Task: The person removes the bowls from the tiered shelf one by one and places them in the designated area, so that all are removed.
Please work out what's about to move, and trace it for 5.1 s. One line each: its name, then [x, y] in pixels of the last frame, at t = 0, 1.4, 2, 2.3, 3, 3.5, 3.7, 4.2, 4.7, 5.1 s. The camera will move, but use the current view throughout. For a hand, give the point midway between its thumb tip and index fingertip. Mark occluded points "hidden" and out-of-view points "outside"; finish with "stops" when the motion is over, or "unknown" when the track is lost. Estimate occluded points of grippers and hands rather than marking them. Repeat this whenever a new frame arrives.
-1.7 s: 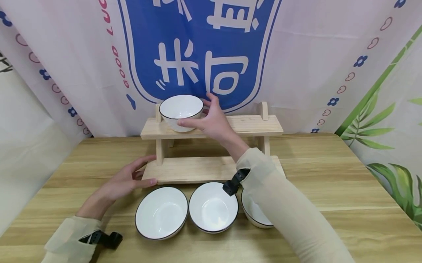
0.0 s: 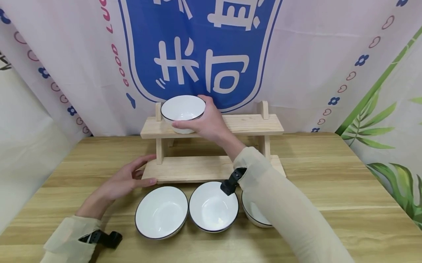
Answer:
white bowl with black rim: [183, 113] [208, 120] [233, 126] [246, 129] [278, 142] [292, 154] [301, 160] [317, 178] [319, 191] [317, 198]
right hand: [182, 108] [206, 116] [230, 123] [243, 126] [273, 141] [289, 154] [296, 160] [313, 177] [316, 188] [314, 195]

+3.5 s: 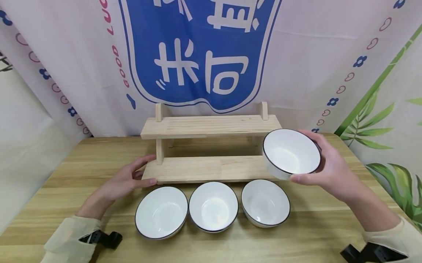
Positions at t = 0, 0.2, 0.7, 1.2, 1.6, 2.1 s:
white bowl with black rim: [291, 154] [300, 160] [316, 178] [318, 191] [316, 198] [316, 199]
right hand: [288, 154] [295, 161] [312, 177] [316, 189] [313, 195] [313, 197]

